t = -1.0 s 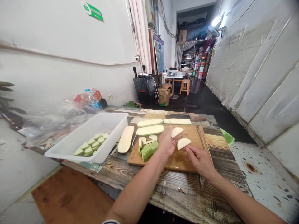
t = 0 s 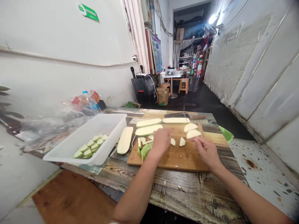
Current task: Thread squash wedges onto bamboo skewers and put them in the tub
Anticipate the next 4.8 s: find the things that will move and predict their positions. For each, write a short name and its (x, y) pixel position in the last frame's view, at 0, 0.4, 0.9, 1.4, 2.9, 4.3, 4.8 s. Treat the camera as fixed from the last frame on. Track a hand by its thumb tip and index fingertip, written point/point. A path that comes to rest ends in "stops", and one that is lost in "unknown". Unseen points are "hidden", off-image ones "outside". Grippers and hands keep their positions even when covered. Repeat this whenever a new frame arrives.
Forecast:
bamboo skewer with squash wedges: (191, 129) (188, 131) (179, 138) (177, 141) (177, 142) (178, 138) (187, 129)
half-moon squash wedge: (173, 142) (174, 142) (163, 126) (161, 125) (166, 127) (172, 129) (183, 121)
left hand: (174, 135)/(174, 134) (171, 144)/(173, 142) (164, 124)/(166, 123) (160, 123)/(161, 122) (164, 123)/(164, 124) (172, 127)/(173, 128) (162, 130)/(159, 123)
right hand: (194, 140)/(190, 141) (193, 142)/(188, 143) (187, 149)/(182, 153) (185, 151)/(182, 157) (183, 152)/(179, 157) (183, 147)/(180, 150) (192, 141)/(187, 142)

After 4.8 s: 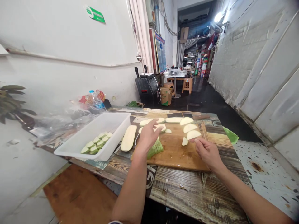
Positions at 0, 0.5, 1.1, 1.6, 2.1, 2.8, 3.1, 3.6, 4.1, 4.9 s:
bamboo skewer with squash wedges: (190, 128) (189, 130) (188, 131) (188, 132) (188, 131) (186, 132) (186, 132) (179, 138) (186, 132) (185, 133)
half-moon squash wedge: (186, 121) (185, 123) (184, 124) (183, 125) (184, 124) (181, 124) (181, 125) (173, 131) (181, 125) (180, 126)
half-moon squash wedge: hidden hidden hidden hidden (165, 139) (170, 123) (168, 121) (164, 121) (164, 119) (166, 119)
left hand: (165, 129)/(162, 123) (163, 147)/(162, 144) (165, 143)/(163, 142) (164, 140)/(163, 139) (165, 138)/(163, 139) (170, 119)/(171, 120) (171, 123)/(170, 119) (163, 120)/(163, 120) (162, 119)/(164, 118) (163, 118)/(164, 118)
right hand: (195, 140)/(190, 141) (194, 141)/(190, 143) (193, 142)/(189, 144) (193, 143)/(189, 144) (193, 142)/(189, 144) (192, 145)/(188, 146) (192, 145)/(187, 147) (187, 150)/(183, 152) (193, 145)/(189, 147) (192, 146)/(188, 147)

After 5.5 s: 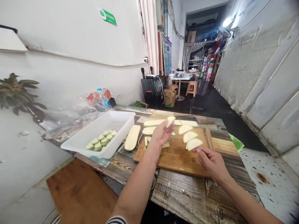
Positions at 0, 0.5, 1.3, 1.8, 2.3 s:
bamboo skewer with squash wedges: (190, 136) (189, 137) (184, 142) stops
half-moon squash wedge: (185, 129) (184, 130) (178, 134) stops
left hand: (168, 120)/(169, 120) (168, 121)/(169, 120) (167, 120)/(168, 120) (169, 121)/(170, 121) (173, 124)/(174, 123)
right hand: (197, 150)/(193, 152) (196, 151)/(191, 152) (192, 155)/(187, 156) stops

